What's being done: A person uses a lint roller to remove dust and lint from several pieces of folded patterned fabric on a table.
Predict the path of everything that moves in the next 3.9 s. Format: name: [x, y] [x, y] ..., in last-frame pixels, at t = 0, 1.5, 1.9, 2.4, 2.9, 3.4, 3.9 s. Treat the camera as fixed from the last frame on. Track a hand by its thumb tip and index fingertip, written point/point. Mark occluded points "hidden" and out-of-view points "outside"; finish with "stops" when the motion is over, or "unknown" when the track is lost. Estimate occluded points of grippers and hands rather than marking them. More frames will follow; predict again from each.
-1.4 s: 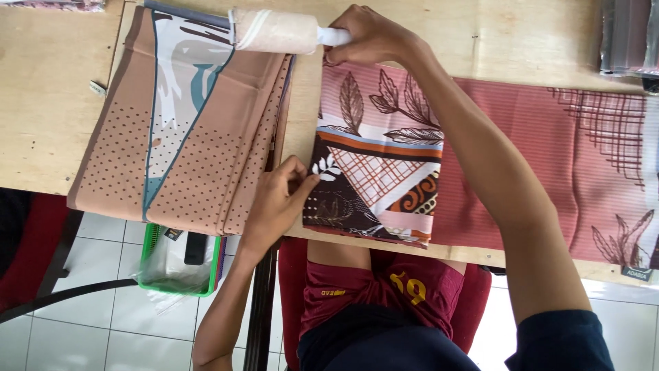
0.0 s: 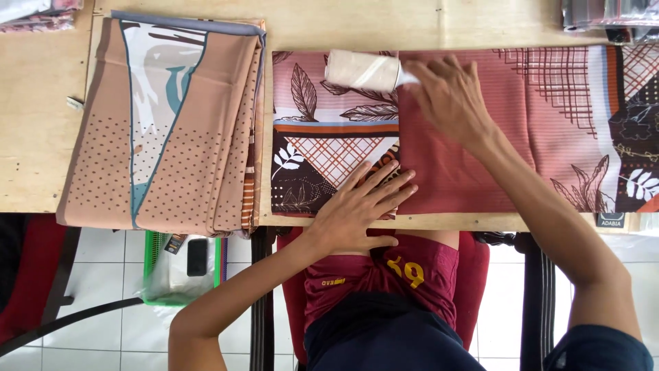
white lint roller: [371, 72] [381, 97] [385, 42] [314, 90] [324, 81] [320, 189] [371, 167]
left hand: [401, 247]/[416, 186] [400, 246]/[422, 193] [394, 214]/[408, 161] [384, 229]/[403, 182] [293, 78]/[296, 76] [331, 84]/[336, 85] [304, 72]/[317, 71]
right hand: [408, 83]/[406, 70] [422, 101]/[406, 69] [417, 56]/[420, 43] [361, 89]/[346, 77] [358, 88]/[348, 73] [379, 190]/[351, 174] [394, 238]/[393, 232]

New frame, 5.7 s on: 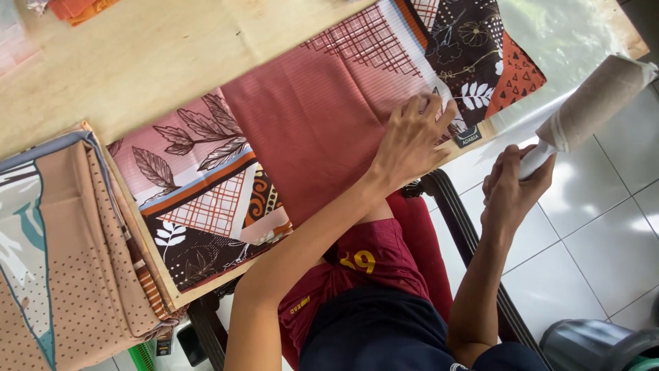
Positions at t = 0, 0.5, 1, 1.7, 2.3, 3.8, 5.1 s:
white lint roller: [585, 111] [604, 80] [574, 62] [554, 37] [567, 40] [355, 173] [388, 153]
left hand: [450, 151]/[450, 102] [509, 125]/[510, 78] [464, 33]/[466, 45] outside/[413, 6] [498, 119]/[502, 64] [284, 200]/[255, 163] [279, 198]/[257, 163]
right hand: [512, 144]/[518, 157] [540, 123]/[552, 122] [512, 95]/[538, 92] [510, 76]/[540, 59] [535, 95]/[548, 86] [376, 229]/[358, 224] [402, 214]/[387, 209]

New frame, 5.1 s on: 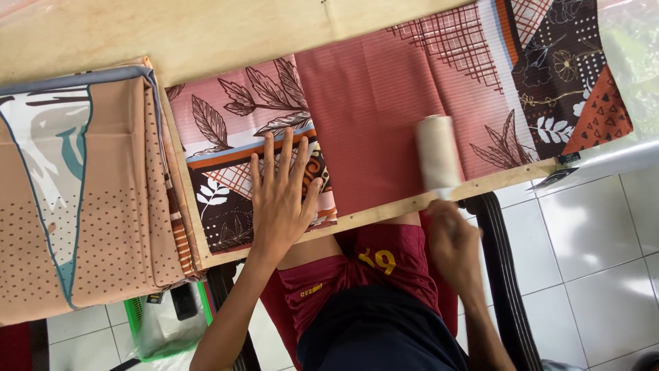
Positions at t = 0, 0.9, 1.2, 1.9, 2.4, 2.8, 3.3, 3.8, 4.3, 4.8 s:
white lint roller: [439, 161] [373, 138] [320, 117] [365, 76] [400, 60] [331, 88] [428, 54] [431, 78] [439, 90] [361, 129]
left hand: [321, 180]/[307, 140] [314, 163]/[305, 132] [301, 120]/[291, 83] [311, 120]/[293, 84] [316, 110]/[301, 74] [315, 111]/[301, 72] [315, 109]/[300, 69] stops
right hand: [438, 225]/[424, 216] [386, 202]/[366, 188] [332, 180]/[324, 170] [367, 138]/[358, 137] [404, 113]/[392, 115] [346, 147]/[337, 145] [423, 113]/[416, 111] [433, 130]/[423, 130] [438, 142]/[428, 144] [372, 181]/[363, 175]

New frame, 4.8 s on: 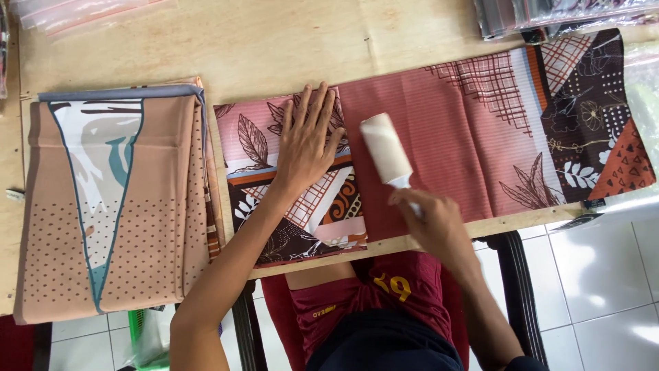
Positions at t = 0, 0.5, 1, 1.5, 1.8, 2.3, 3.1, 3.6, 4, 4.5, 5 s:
white lint roller: [389, 156] [375, 155] [394, 166] [453, 166] [367, 201] [471, 187] [370, 214] [469, 189] [363, 124] [388, 102] [441, 78]
right hand: [396, 207]/[387, 200] [386, 204]/[377, 201] [399, 222]/[388, 222] [443, 213]/[432, 215] [372, 253]/[366, 250] [457, 237]/[448, 237] [380, 269]/[368, 266] [463, 239]/[449, 235] [374, 173]/[363, 172] [396, 153]/[386, 148] [441, 125]/[433, 124]

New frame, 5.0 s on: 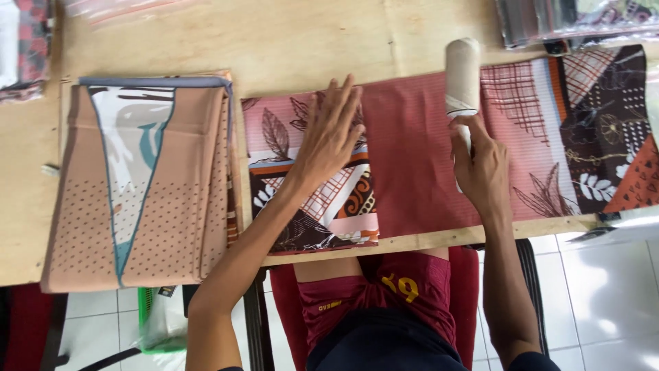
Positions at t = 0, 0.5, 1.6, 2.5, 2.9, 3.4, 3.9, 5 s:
white lint roller: [462, 85] [357, 130] [364, 181] [290, 140] [275, 50] [223, 91] [209, 83] [458, 0]
pink and brown leaf-patterned fabric: [448, 153] [448, 153] [448, 153] [448, 153] [448, 153] [438, 150] [442, 152] [504, 140]
left hand: [363, 125]/[361, 88] [400, 256]/[414, 215] [365, 94]/[384, 106] [359, 262]/[369, 219] [339, 252]/[340, 206] [280, 218]/[262, 226] [268, 219]/[266, 235] [449, 197]/[463, 177]
right hand: [459, 131]/[451, 129] [395, 135]/[390, 121] [400, 190]/[394, 169] [324, 136]/[317, 127] [305, 71]/[309, 60] [253, 118]/[275, 108] [247, 108]/[260, 92] [439, 20]/[447, 33]

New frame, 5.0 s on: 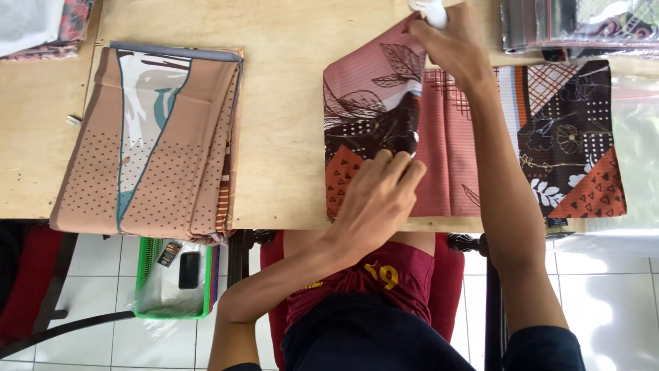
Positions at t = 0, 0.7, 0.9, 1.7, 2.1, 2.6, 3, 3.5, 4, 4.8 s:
white lint roller: [428, 8] [439, 34] [436, 37] [383, 110] [390, 117] [448, 78] [439, 80] [428, 82] [430, 81] [364, 118]
left hand: [406, 187]/[417, 168] [433, 202]/[452, 190] [437, 203]/[452, 196] [429, 249]/[467, 242] [362, 221]/[384, 199] [360, 220]/[363, 204] [355, 219]/[356, 208] [343, 216]/[348, 204] [366, 229]/[364, 196] [396, 245]/[419, 206]
right hand: [412, 25]/[418, 37] [446, 79]/[463, 81] [445, 81]/[459, 83] [415, 124]/[414, 109] [418, 141]/[418, 126] [452, 113]/[475, 106] [459, 111]/[460, 100] [450, 114]/[452, 104] [451, 111]/[452, 103] [390, 121]/[390, 111]

